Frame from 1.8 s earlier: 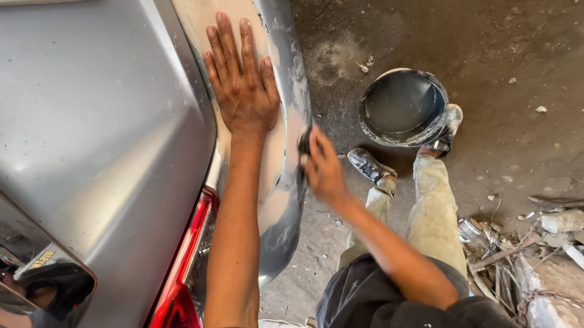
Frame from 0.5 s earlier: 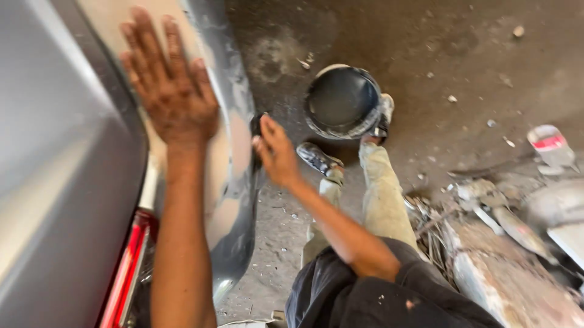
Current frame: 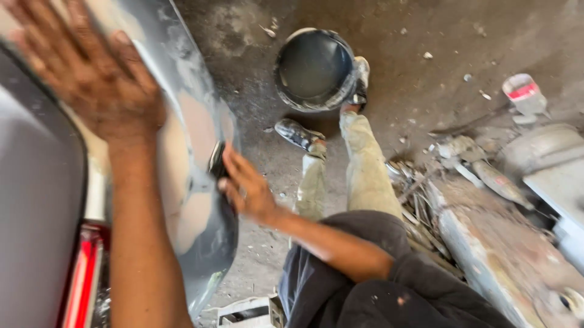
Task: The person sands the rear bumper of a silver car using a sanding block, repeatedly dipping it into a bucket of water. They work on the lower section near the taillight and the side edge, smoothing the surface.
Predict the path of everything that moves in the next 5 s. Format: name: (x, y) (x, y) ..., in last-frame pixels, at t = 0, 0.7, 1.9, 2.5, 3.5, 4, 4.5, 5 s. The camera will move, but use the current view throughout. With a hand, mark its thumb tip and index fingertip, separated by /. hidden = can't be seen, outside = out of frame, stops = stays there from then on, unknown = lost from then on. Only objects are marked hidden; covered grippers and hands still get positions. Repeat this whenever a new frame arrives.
black sanding block with gray sandpaper: (218, 160) (203, 123) outside outside outside outside outside outside
left hand: (113, 33)/outside (116, 30)/outside (274, 82)/(243, 88) (189, 159)/(216, 139) outside outside outside outside
right hand: (225, 175)/(227, 144) (209, 138)/(208, 104) outside outside (188, 60)/(211, 111) (172, 43)/(199, 90) (191, 59)/(212, 102) (182, 75)/(208, 117)

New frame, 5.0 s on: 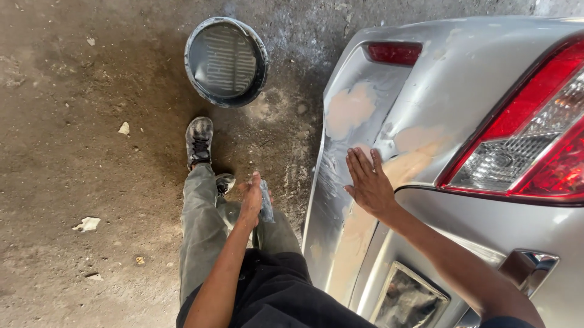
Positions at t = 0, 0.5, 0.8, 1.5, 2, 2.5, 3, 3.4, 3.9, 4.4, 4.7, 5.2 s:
black sanding block with gray sandpaper: (266, 200) (265, 200) (294, 184) (360, 147) (358, 157) (358, 137) (350, 183) (350, 175) (354, 135) (353, 181) (354, 173) (349, 158)
left hand: (256, 173)/(264, 187) (255, 172)/(263, 185) (282, 165)/(277, 169) (367, 158)/(355, 142) (369, 157)/(355, 144) (371, 144)/(355, 133) (357, 176)/(345, 167) (364, 175)/(347, 162) (366, 144)/(351, 133) (365, 178)/(350, 164) (366, 173)/(351, 160) (364, 158)/(353, 147)
right hand: (344, 187)/(348, 156) (344, 184)/(349, 152) (403, 130)/(418, 108) (417, 101)/(432, 84) (415, 102)/(431, 87) (402, 100)/(421, 81) (400, 114)/(409, 99) stops

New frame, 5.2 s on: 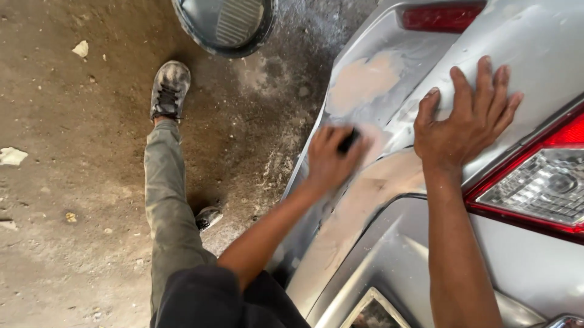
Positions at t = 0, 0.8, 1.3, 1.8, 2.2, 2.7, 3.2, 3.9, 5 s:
black sanding block with gray sandpaper: (348, 141) (353, 132) (347, 149) (350, 128) (345, 165) (355, 135) (349, 153) (346, 154) (309, 96)
left hand: (367, 144)/(356, 127) (373, 135)/(354, 121) (365, 151)/(348, 138) (360, 133)/(350, 118) (358, 165)/(346, 149) (371, 137)/(357, 121) (366, 143)/(354, 134) (363, 151)/(348, 141) (299, 58)/(318, 75)
right hand: (437, 93)/(450, 76) (442, 95)/(455, 71) (437, 94)/(449, 72) (439, 90)/(453, 66) (439, 90)/(452, 68) (436, 95)/(451, 71) (438, 91)/(452, 71) (442, 89)/(458, 66) (449, 102)/(460, 85)

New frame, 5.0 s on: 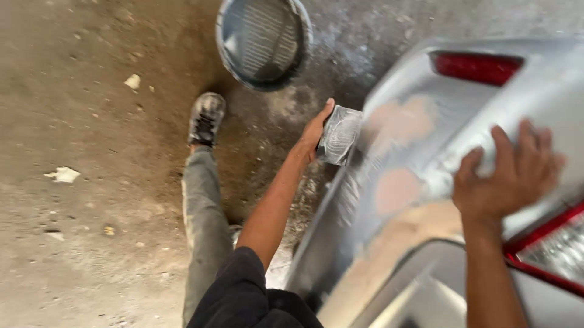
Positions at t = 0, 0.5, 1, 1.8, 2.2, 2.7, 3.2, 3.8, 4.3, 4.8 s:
black sanding block with gray sandpaper: (339, 135) (268, 50) (292, 68) (391, 201) (396, 167) (386, 193) (376, 176) (381, 172) (367, 187) (377, 147)
left hand: (331, 100)/(348, 115) (274, 64)/(275, 41) (298, 47)/(299, 48) (396, 209)/(387, 178) (401, 171)/(390, 143) (398, 189)/(383, 156) (383, 181)/(375, 157) (390, 176)/(375, 148) (375, 184)/(363, 157) (380, 160)/(368, 136)

